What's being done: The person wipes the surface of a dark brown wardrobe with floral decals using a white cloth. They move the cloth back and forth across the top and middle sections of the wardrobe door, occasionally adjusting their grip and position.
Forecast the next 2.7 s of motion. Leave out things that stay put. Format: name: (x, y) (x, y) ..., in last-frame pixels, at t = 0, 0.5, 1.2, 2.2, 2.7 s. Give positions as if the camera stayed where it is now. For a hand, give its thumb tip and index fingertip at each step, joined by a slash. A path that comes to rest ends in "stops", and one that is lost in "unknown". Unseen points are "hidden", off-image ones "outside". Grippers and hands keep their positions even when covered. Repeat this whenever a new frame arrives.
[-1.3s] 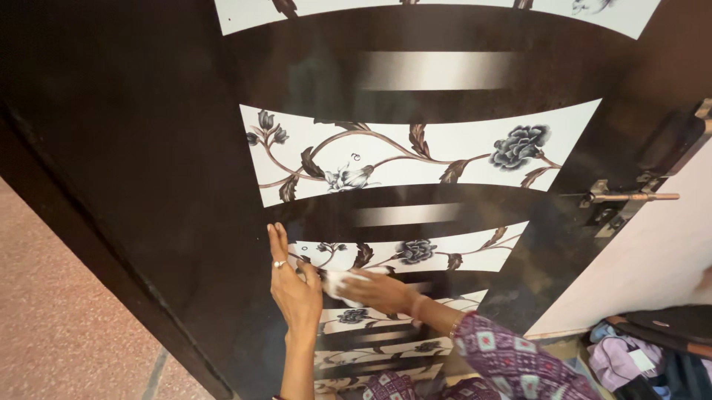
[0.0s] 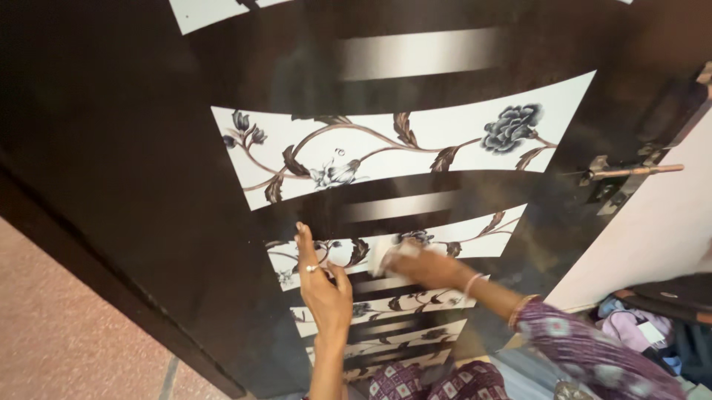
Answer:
white cloth: (385, 254) (397, 264) (506, 163) (484, 262) (481, 175)
left hand: (328, 264)/(302, 227) (341, 257)/(323, 221) (343, 256)/(324, 221) (398, 240)/(390, 205) (403, 236)/(395, 202)
right hand: (409, 266)/(380, 261) (413, 282)/(395, 267) (473, 202)/(483, 174) (456, 271)/(481, 256) (462, 209)/(485, 183)

